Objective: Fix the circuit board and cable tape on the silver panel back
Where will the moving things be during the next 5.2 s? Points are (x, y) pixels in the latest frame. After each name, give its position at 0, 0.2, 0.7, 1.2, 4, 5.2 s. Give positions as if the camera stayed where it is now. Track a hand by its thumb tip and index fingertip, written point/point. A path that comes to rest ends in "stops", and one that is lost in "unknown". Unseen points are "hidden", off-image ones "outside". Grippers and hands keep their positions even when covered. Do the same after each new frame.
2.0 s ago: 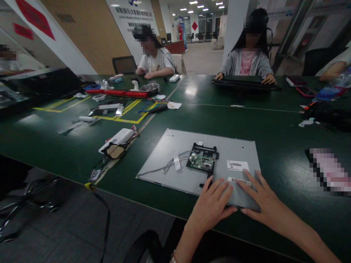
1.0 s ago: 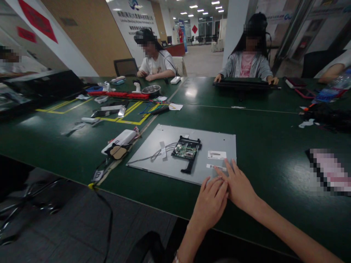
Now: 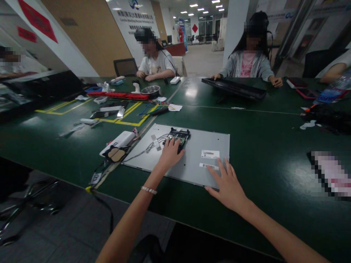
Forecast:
circuit board in black bracket: (177, 138) (173, 134) (174, 132) (174, 135) stops
long white tape strip: (156, 142) (156, 142) (155, 140) (154, 139) (169, 123) (169, 123)
left hand: (183, 150)/(181, 140) (179, 143)/(177, 135) (170, 135)/(168, 128) (148, 134)/(150, 133) unknown

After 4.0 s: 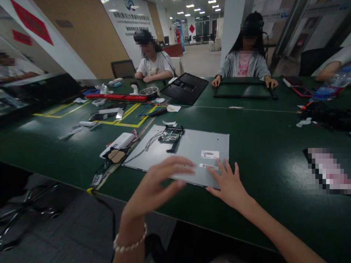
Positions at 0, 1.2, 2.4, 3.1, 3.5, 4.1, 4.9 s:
silver display panel: (180, 153) (181, 155) (191, 160) (210, 167) (221, 171) (235, 175) (240, 176)

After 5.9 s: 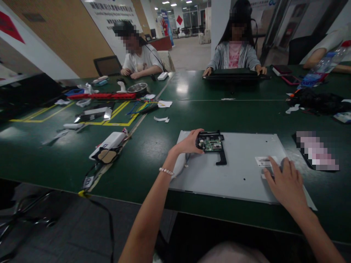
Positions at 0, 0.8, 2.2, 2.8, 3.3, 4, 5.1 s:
circuit board in black bracket: (210, 142) (225, 154) hidden (226, 155) stops
long white tape strip: (160, 119) (160, 119) (157, 116) (188, 133) (194, 142) stops
short white tape strip: (167, 121) (167, 121) hidden hidden (191, 149) (195, 148) (226, 140)
left hand: (203, 153)/(205, 131) (217, 167)/(219, 138) (163, 120)/(164, 121) (187, 141)/(191, 140) (191, 151)/(195, 146) (189, 151)/(194, 147) (215, 157)/(220, 153)
right hand: (266, 173)/(270, 159) (256, 170)/(259, 152) unknown

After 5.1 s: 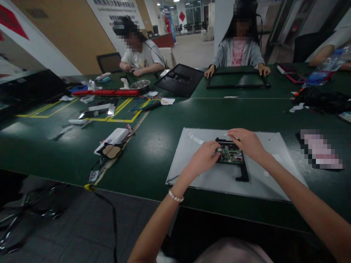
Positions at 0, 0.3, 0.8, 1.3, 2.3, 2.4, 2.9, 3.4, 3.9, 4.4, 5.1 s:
long white tape strip: (196, 140) (196, 140) (196, 140) (196, 139) (204, 159) (204, 158) (203, 156) (201, 155) (202, 154) (206, 161) (149, 138)
left hand: (218, 154)/(222, 149) (228, 164)/(233, 155) (227, 164)/(235, 156) (190, 136)/(190, 131) (199, 154)/(201, 155) (199, 155)/(201, 155) (198, 156)/(202, 150) (201, 166)/(206, 159) (204, 163)/(206, 156) (206, 165)/(206, 156) (197, 161)/(198, 154)
right hand: (230, 138)/(224, 138) (234, 139)/(231, 140) (234, 142)/(231, 143) (238, 141)/(234, 138) (212, 177)/(203, 167) (211, 179)/(202, 169) (209, 180)/(203, 169) (209, 182)/(202, 169) (211, 194)/(205, 174) (264, 167)/(260, 154) (290, 167)/(290, 155)

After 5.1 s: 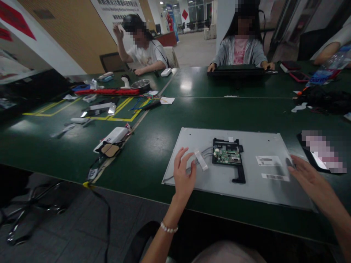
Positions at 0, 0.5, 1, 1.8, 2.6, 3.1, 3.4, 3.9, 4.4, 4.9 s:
silver display panel: (233, 163) (222, 161) (214, 159) (192, 151) (171, 145) stops
circuit board in black bracket: (227, 153) (227, 153) (227, 153) (227, 153) (227, 153) (171, 138) (169, 131) (166, 127) stops
long white tape strip: (201, 161) (201, 161) (201, 161) (201, 161) (201, 161) (201, 161) (201, 161) (201, 161) (147, 137) (148, 112)
left hand: (193, 161)/(194, 155) (187, 163)/(190, 158) (189, 165)/(193, 161) (187, 165)/(189, 159) (187, 166)/(191, 159) (180, 149)/(180, 139) (177, 142)/(177, 133) (176, 135)/(175, 129) (151, 139)/(150, 133) (148, 116)/(150, 117)
right hand: (289, 169)/(290, 157) (268, 183)/(267, 163) (252, 188)/(251, 165) (224, 178)/(226, 156) (200, 165)/(201, 152) stops

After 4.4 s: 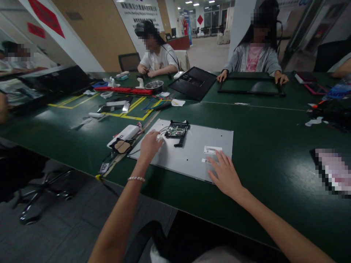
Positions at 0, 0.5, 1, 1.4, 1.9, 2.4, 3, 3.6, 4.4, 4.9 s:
silver display panel: (184, 148) (184, 148) (184, 148) (184, 148) (184, 148) (188, 153) (200, 159) (221, 167) (244, 173) (244, 171)
long white tape strip: (160, 138) (164, 114) (183, 119) (181, 119) stops
left hand: (162, 139)/(161, 133) (161, 117)/(163, 118) (182, 120)/(182, 122) (177, 120)/(178, 120) (154, 129)/(156, 126) (154, 130)/(156, 128) (161, 131)/(162, 129) (172, 137)/(174, 134) (194, 148)/(195, 141) (201, 153)/(198, 143)

